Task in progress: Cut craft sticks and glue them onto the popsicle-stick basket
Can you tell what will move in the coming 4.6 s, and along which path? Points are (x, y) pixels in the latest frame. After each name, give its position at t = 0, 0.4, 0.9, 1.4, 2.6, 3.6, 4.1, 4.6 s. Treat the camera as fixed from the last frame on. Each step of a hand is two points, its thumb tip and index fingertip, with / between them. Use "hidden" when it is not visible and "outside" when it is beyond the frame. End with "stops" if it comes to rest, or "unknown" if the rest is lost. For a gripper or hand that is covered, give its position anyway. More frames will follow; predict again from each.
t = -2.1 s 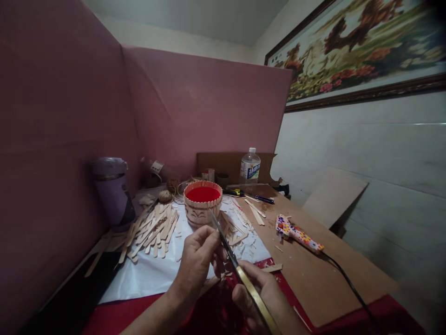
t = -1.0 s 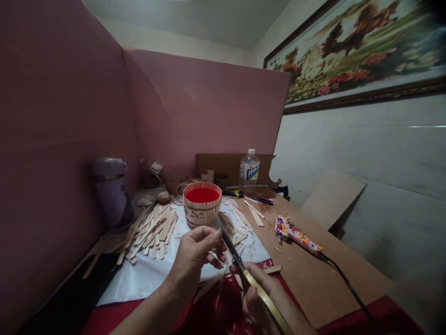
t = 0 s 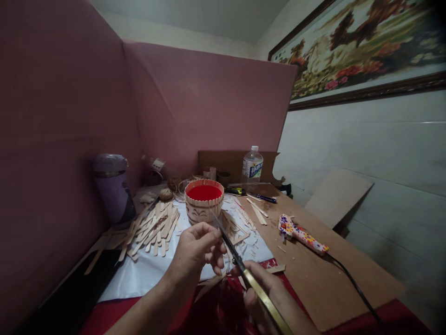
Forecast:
gold-handled scissors: (242, 267) (243, 267) (247, 265) hidden hidden (248, 263) (254, 236) hidden
left hand: (222, 230)/(217, 239) (225, 229)/(224, 244) (227, 229)/(227, 243) (225, 227)/(222, 234) (224, 227)/(221, 238) (224, 226)/(220, 234) (227, 232)/(221, 235) (226, 237)/(221, 239)

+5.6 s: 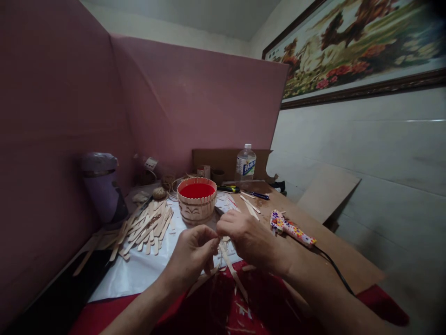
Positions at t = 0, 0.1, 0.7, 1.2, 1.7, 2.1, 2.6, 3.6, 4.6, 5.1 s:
small cut craft-stick piece: (220, 237) (221, 236) (220, 235) (219, 233) (218, 232) (208, 223) (189, 209) stops
left hand: (225, 237)/(218, 246) (225, 237)/(218, 245) (222, 235)/(218, 243) (221, 234)/(217, 243) (222, 232)/(217, 239) (211, 225)/(207, 229) (193, 212)/(191, 217) (194, 206)/(188, 211) (190, 204)/(189, 212) (187, 207)/(187, 214)
right hand: (228, 233)/(223, 241) (228, 229)/(223, 236) (221, 231)/(225, 237) (219, 228)/(223, 236) (221, 227)/(222, 234) (218, 204)/(208, 191) (207, 188)/(207, 192) stops

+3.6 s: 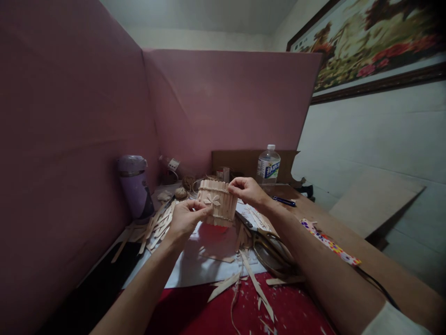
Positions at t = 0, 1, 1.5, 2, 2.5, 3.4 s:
left hand: (215, 208)/(209, 213) (211, 206)/(210, 213) (208, 208)/(208, 216) (207, 207)/(208, 212) (204, 203)/(196, 193) (214, 207)/(200, 193)

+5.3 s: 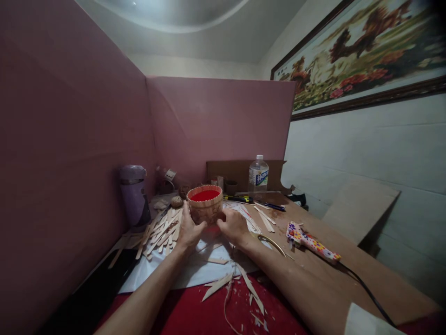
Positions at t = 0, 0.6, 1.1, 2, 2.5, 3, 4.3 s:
right hand: (220, 219)/(219, 220) (225, 221)/(225, 225) (232, 232)/(228, 232) (254, 214)/(250, 215) (240, 202)/(240, 194) (212, 188)/(218, 196) unknown

